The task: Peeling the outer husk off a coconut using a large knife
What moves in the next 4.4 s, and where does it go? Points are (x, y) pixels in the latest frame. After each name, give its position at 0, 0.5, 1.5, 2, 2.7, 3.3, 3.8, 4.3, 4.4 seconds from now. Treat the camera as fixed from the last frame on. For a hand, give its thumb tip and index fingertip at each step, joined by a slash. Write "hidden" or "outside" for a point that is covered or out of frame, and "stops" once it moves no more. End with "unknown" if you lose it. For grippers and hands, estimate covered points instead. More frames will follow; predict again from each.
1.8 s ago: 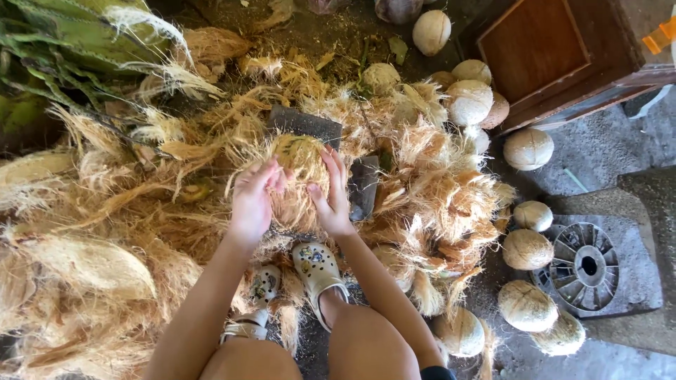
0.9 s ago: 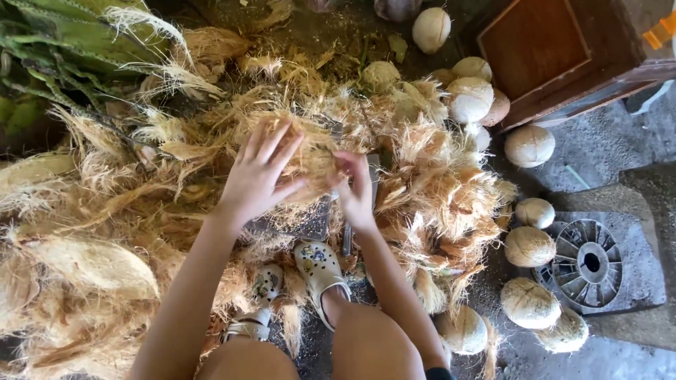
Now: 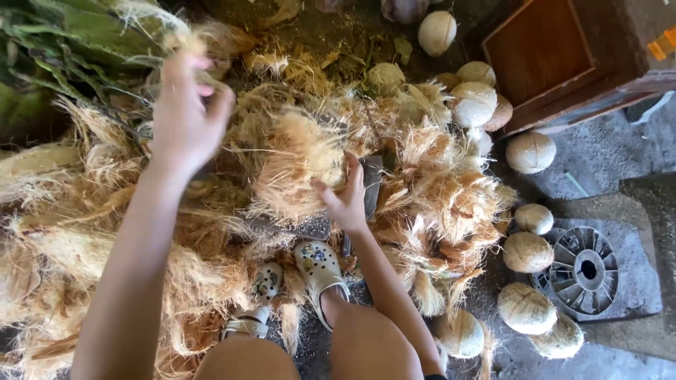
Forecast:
fibrous partly husked coconut: (302, 164) (297, 158) (291, 161) (282, 165) (301, 157) (318, 167) (311, 161) (314, 164) (315, 168)
left hand: (230, 79)/(219, 83) (290, 167)/(282, 176) (284, 181)/(268, 170) (321, 218)/(314, 220) (321, 212)/(270, 129) (310, 218)/(303, 140) (326, 203)/(310, 133) (315, 213)/(321, 138) (314, 216)/(324, 141)
right hand: (314, 182)/(345, 151) (308, 169)/(332, 149) (303, 179)/(331, 154) (292, 152)/(323, 142) (303, 192)/(316, 195) (455, 165)/(445, 169) (326, 139)/(324, 142) (343, 159)/(332, 180) (341, 166)/(329, 183)

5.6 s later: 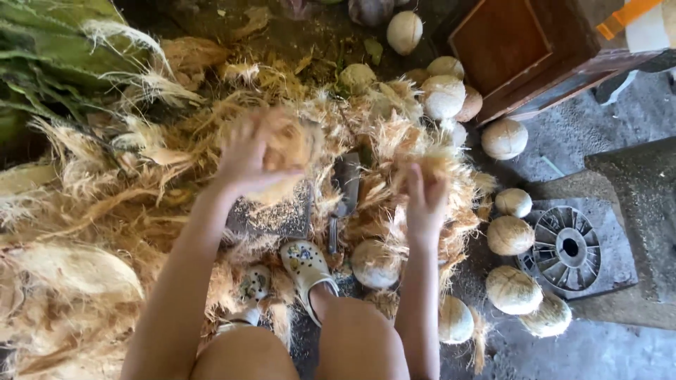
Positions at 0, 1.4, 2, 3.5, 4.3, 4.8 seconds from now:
fibrous partly husked coconut: (272, 155) (249, 144) (266, 140) (269, 146) (247, 139) (270, 144)
left hand: (301, 163)/(283, 111) (226, 116)/(220, 111) (268, 117)/(246, 108) (275, 124)/(260, 111) (224, 129)/(227, 111) (271, 125)/(257, 112)
right hand: (414, 168)/(416, 164) (327, 153)/(309, 149) (410, 156)/(422, 162) (290, 192)/(295, 201) (322, 226)/(311, 234) (282, 134)/(296, 120)

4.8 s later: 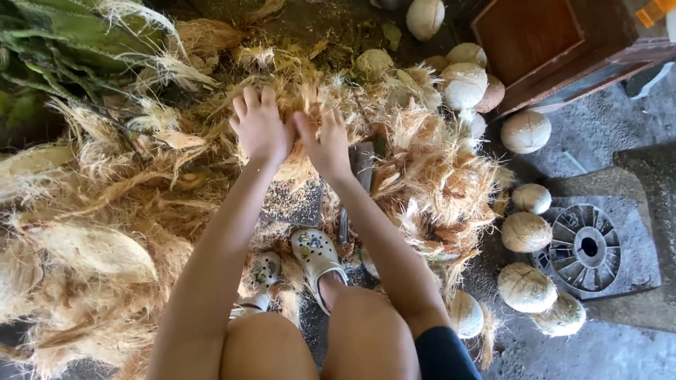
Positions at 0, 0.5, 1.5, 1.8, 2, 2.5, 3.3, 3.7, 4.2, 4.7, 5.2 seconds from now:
left hand: (284, 110)/(270, 96) (275, 99)/(259, 86) (283, 98)/(267, 88) (285, 100)/(267, 92) (285, 99)/(269, 90) (291, 113)/(278, 97) (288, 86)/(277, 93) (300, 97)/(285, 99) (300, 107)/(288, 101) (306, 100)/(288, 100) (301, 103)/(285, 98)
right hand: (295, 119)/(309, 106) (385, 114)/(370, 129) (434, 190)/(447, 193) (354, 114)/(343, 104) (347, 92)/(328, 119) (351, 118)/(351, 146) (312, 190)/(319, 205) (306, 139)/(315, 152) (301, 178)/(307, 182) (334, 154)/(337, 161) (301, 171)/(309, 167)

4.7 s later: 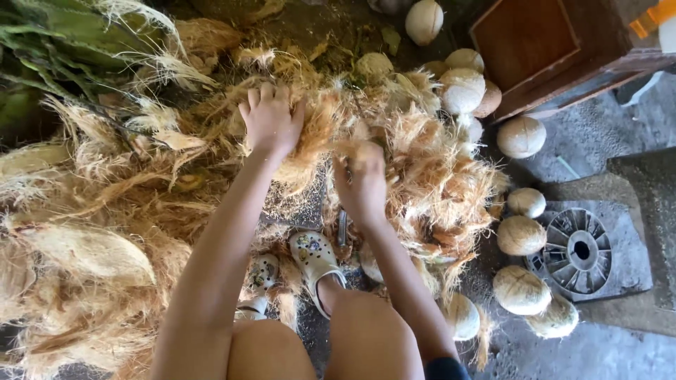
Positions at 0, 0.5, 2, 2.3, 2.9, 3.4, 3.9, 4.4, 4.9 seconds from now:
left hand: (308, 99)/(288, 98) (302, 101)/(286, 96) (294, 96)/(282, 88) (315, 111)/(304, 99) (309, 112)/(296, 100) (312, 100)/(295, 95) (309, 110)/(294, 106) (308, 122)/(289, 113) (318, 105)/(300, 77)
right hand: (337, 154)/(339, 161) (301, 170)/(309, 166) (316, 183)/(315, 184) (347, 140)/(360, 131) (304, 164)/(309, 180) (382, 165)/(397, 156) (309, 143)/(321, 148) (299, 174)/(304, 168) (345, 171)/(370, 138)

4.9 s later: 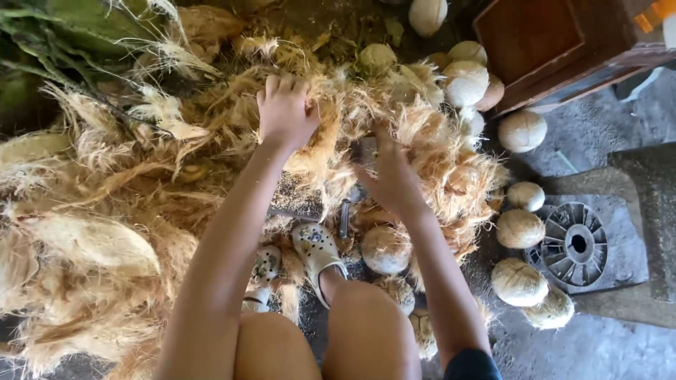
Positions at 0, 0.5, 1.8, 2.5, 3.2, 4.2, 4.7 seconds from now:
fibrous partly husked coconut: (300, 125) (301, 126) (285, 127) (286, 142) (284, 134) stops
large steel cleaver: (359, 177) (359, 177) (359, 177) (359, 177) (386, 166) (364, 120) (425, 78)
left hand: (324, 97)/(307, 68) (320, 109)/(306, 99) (295, 99)/(301, 132) (309, 184)/(263, 122) (286, 126)/(245, 122) (302, 107)/(267, 95) (295, 113)/(262, 98)
right hand: (351, 164)/(377, 131) (313, 156)/(317, 162) (279, 161)/(295, 92) (368, 212)/(370, 210) (360, 210)/(367, 211) (353, 175)/(356, 177) (369, 168)/(356, 170)

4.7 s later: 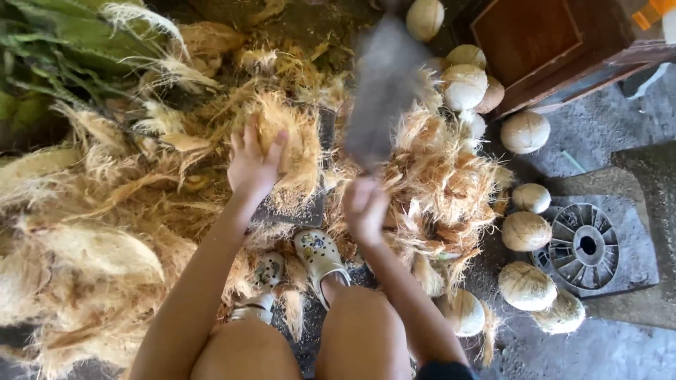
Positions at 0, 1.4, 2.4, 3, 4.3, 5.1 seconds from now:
fibrous partly husked coconut: (280, 148) (276, 146) (274, 127) (279, 147) (272, 152) (250, 126)
large steel cleaver: (380, 100) (373, 88) (378, 121) (349, 110) (308, 143) (337, 168)
left hand: (287, 128)/(257, 114) (277, 132)/(253, 120) (291, 160)/(257, 102) (302, 178)/(261, 117) (303, 178)/(263, 119) (249, 114)/(206, 110)
right hand: (362, 177)/(351, 180) (357, 171)/(357, 180) (379, 180)/(371, 199) (345, 181)/(346, 180) (326, 188)/(332, 185) (309, 220)/(332, 215)

